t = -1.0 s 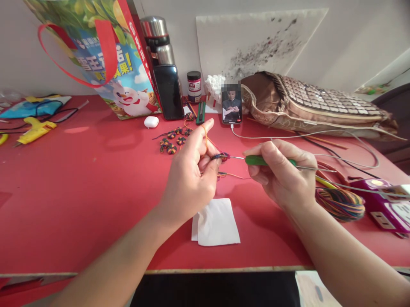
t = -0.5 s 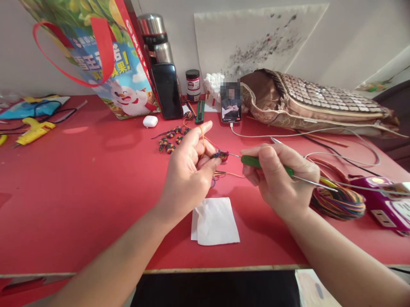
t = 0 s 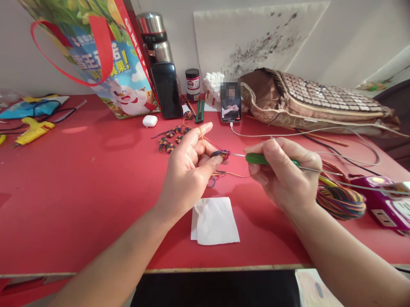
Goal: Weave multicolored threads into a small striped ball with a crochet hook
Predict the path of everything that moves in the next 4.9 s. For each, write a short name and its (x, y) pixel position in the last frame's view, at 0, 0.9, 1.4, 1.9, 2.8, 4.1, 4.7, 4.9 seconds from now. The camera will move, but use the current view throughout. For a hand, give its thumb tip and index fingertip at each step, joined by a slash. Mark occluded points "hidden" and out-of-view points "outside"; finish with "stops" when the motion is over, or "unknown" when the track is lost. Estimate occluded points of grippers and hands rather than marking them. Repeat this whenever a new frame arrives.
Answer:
green-handled crochet hook: (272, 161) (276, 160) (274, 163) (272, 168) (262, 180) (254, 179) (257, 176) (264, 167)
left hand: (222, 152)/(213, 124) (227, 152)/(218, 125) (224, 153)/(217, 125) (224, 155)/(220, 123) (231, 153)/(218, 126) (218, 151)/(233, 113) (211, 154)/(230, 114) (211, 160)/(236, 120)
right hand: (264, 139)/(251, 157) (264, 139)/(252, 156) (263, 142)/(249, 157) (261, 149)/(246, 160) (234, 170)/(224, 166) (233, 167)/(223, 166) (237, 164)/(228, 169) (239, 158)/(238, 170)

